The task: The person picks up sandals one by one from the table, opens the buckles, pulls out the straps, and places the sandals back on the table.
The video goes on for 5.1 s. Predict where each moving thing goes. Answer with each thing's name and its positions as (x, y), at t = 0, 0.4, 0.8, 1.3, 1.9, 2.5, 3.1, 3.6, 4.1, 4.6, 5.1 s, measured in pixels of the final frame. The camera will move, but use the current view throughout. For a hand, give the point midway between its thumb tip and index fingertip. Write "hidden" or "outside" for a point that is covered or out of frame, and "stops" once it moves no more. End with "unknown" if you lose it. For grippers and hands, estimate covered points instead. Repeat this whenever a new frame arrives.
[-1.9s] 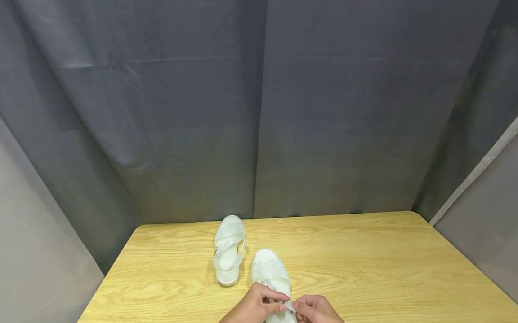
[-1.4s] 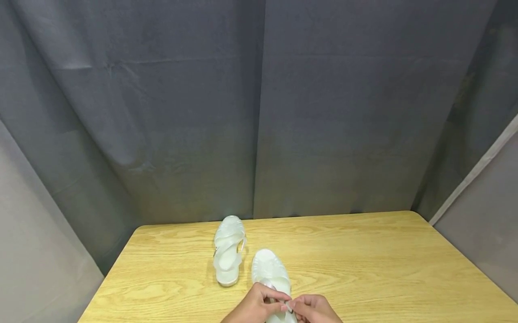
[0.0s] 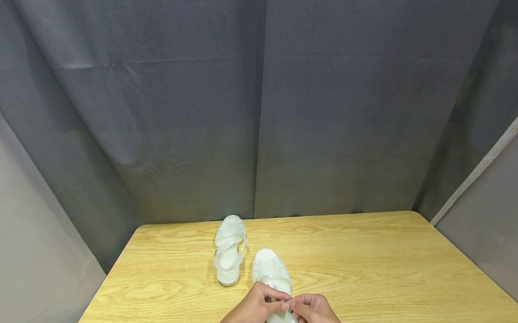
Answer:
white jelly sandal: (274, 288) (274, 287) (274, 288) (274, 289) (275, 289) (276, 289) (276, 289) (275, 289) (275, 289) (274, 287) (272, 276)
left hand: (297, 299) (297, 298) (296, 296) (285, 286) (281, 288) (280, 287) (284, 284) (279, 293) (278, 317) (277, 311) (274, 291)
right hand: (294, 301) (294, 301) (294, 298) (291, 294) (292, 298) (288, 298) (291, 297) (294, 300) (295, 306) (293, 300) (290, 283)

